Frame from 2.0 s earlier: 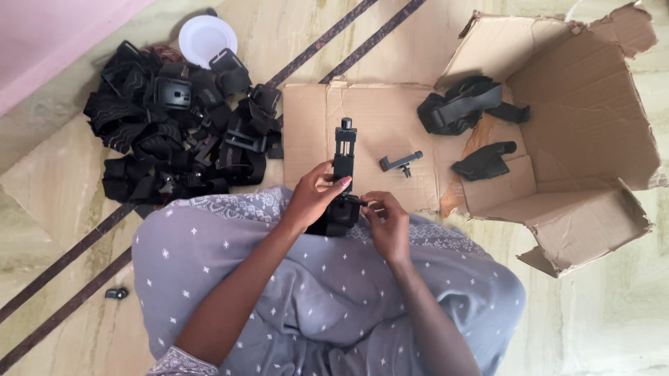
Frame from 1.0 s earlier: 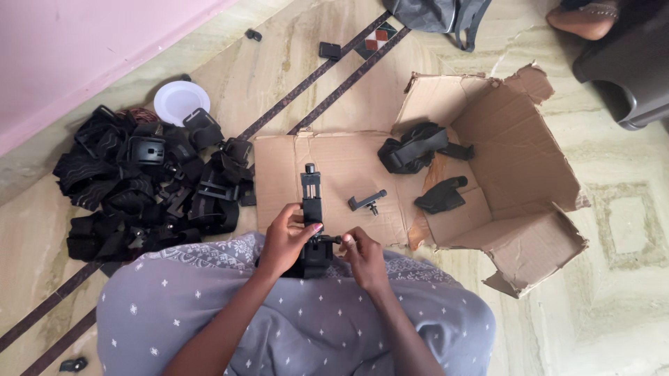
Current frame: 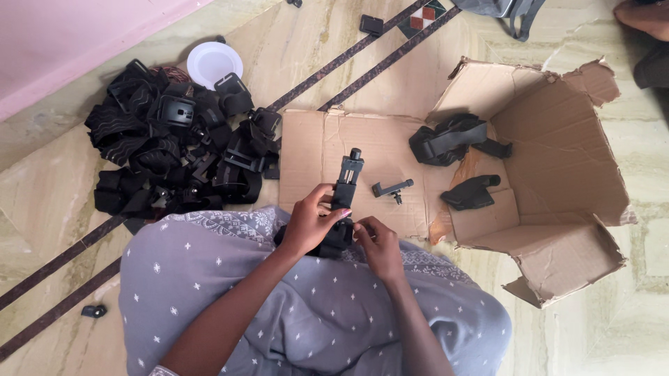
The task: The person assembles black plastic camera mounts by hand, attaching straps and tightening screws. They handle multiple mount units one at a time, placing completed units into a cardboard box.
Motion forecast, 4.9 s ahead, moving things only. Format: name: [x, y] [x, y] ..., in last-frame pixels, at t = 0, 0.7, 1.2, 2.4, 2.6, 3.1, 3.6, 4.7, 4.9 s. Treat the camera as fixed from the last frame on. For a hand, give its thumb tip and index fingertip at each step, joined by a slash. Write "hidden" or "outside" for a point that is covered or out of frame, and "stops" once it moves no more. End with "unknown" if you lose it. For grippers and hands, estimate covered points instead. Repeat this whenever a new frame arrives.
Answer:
right hand: [356, 226]/[358, 224] [361, 231]/[367, 219] [363, 226]/[363, 219] [358, 229]/[368, 214] [358, 224]/[362, 221] stops

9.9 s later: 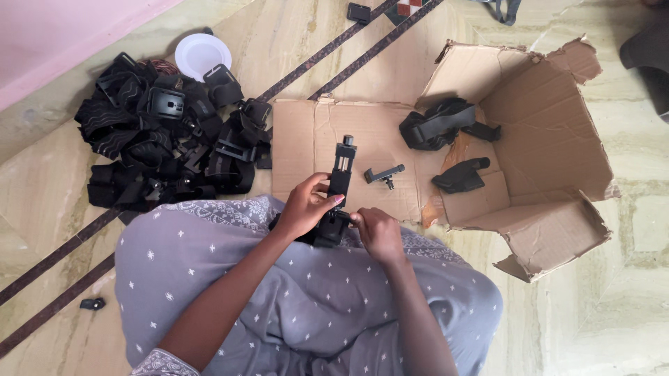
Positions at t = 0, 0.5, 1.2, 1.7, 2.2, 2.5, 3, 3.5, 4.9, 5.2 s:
black phone clamp mount with strap and thumbscrew: [336, 196] [334, 196] [332, 196] [331, 195] [333, 198] [334, 201] [339, 208] [346, 211] [339, 212] [339, 212]
left hand: [341, 198]/[336, 179] [339, 197]/[333, 178] [338, 195]/[333, 180] [338, 197]/[332, 177] [340, 200]/[332, 180] [339, 201]/[334, 180] [345, 213]/[341, 189] [351, 216]/[341, 187] [345, 204]/[347, 191] [343, 205]/[346, 190]
right hand: [348, 216]/[355, 216] [350, 220]/[351, 213] [336, 220]/[349, 216] [342, 215]/[348, 214] [352, 207]/[350, 221] [350, 210]/[351, 216] [357, 212]/[361, 224] [358, 201]/[352, 214] [346, 229]/[344, 222] [345, 224]/[346, 215]

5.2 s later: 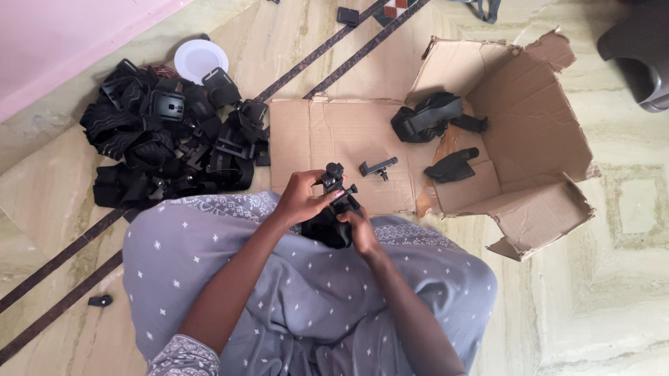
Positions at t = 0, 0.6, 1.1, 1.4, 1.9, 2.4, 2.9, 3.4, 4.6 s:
black phone clamp mount with strap and thumbscrew: [337, 202] [320, 210] [317, 207] [315, 206] [318, 211] [311, 213] [316, 219] [318, 226] [320, 238]
left hand: [340, 192]/[342, 177] [312, 167]/[313, 187] [292, 157]/[299, 181] [284, 151]/[293, 178] [308, 163]/[300, 183] [307, 160]/[302, 181] [314, 161]/[311, 186] [325, 164]/[321, 191] [331, 175]/[326, 197]
right hand: [343, 215]/[343, 207] [332, 223]/[324, 229] [338, 231]/[323, 231] [340, 238]/[327, 226] [346, 242]/[325, 221] [340, 214]/[342, 214] [337, 216]/[346, 231] [334, 231]/[345, 242] [331, 259]/[346, 244]

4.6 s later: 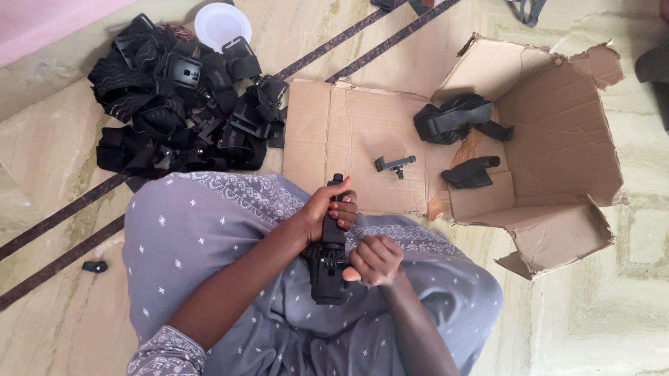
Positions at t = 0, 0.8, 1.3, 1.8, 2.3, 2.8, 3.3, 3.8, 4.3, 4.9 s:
black phone clamp mount with strap and thumbscrew: [332, 240] [328, 217] [336, 250] [328, 217] [321, 202] [322, 204] [325, 210] [326, 210] [322, 206] [348, 194]
left hand: [350, 175]/[343, 198] [337, 160]/[334, 185] [356, 191]/[350, 210] [327, 154]/[329, 178] [296, 137]/[303, 160] [296, 144]/[306, 168] [302, 151]/[307, 176] [307, 147]/[311, 173] [312, 148]/[312, 170] [345, 174]/[351, 151]
right hand: [343, 266]/[359, 251] [353, 220]/[356, 245] [350, 263]/[359, 254] [349, 234]/[359, 232] [339, 241]/[370, 200] [327, 243]/[353, 216] [328, 245]/[349, 236] [317, 248]/[338, 229] [330, 233]/[341, 227] [355, 219]/[350, 215]

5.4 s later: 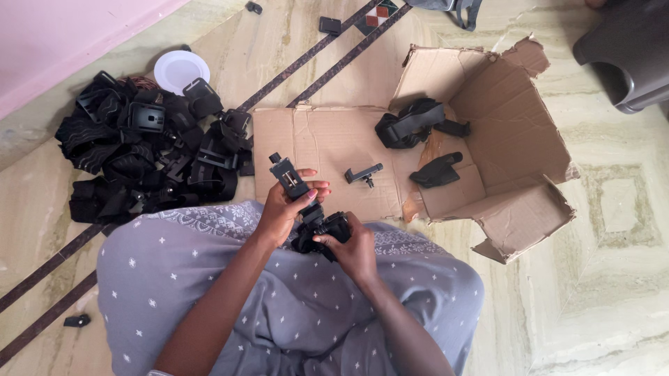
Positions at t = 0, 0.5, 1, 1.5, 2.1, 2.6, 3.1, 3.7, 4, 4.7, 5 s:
black phone clamp mount with strap and thumbscrew: [308, 210] [313, 217] [296, 209] [297, 215] [298, 214] [301, 215] [308, 218] [304, 218] [305, 218] [351, 219] [361, 212]
left hand: [316, 192]/[314, 172] [322, 204]/[323, 168] [292, 177]/[308, 169] [293, 180]/[308, 174] [295, 181]/[311, 175] [300, 179]/[316, 175] [311, 185]/[323, 181] [305, 184]/[317, 182] [307, 186]/[318, 184] [349, 238]/[349, 202] [352, 238]/[345, 214]
right hand: [316, 239]/[337, 229] [326, 243]/[321, 233] [322, 239]/[333, 220] [323, 239]/[326, 223] [325, 237]/[333, 223] [327, 233]/[328, 226] [325, 234]/[329, 228] [329, 233]/[334, 227] [328, 237]/[332, 219] [357, 217]/[358, 203] [360, 213]/[365, 201]

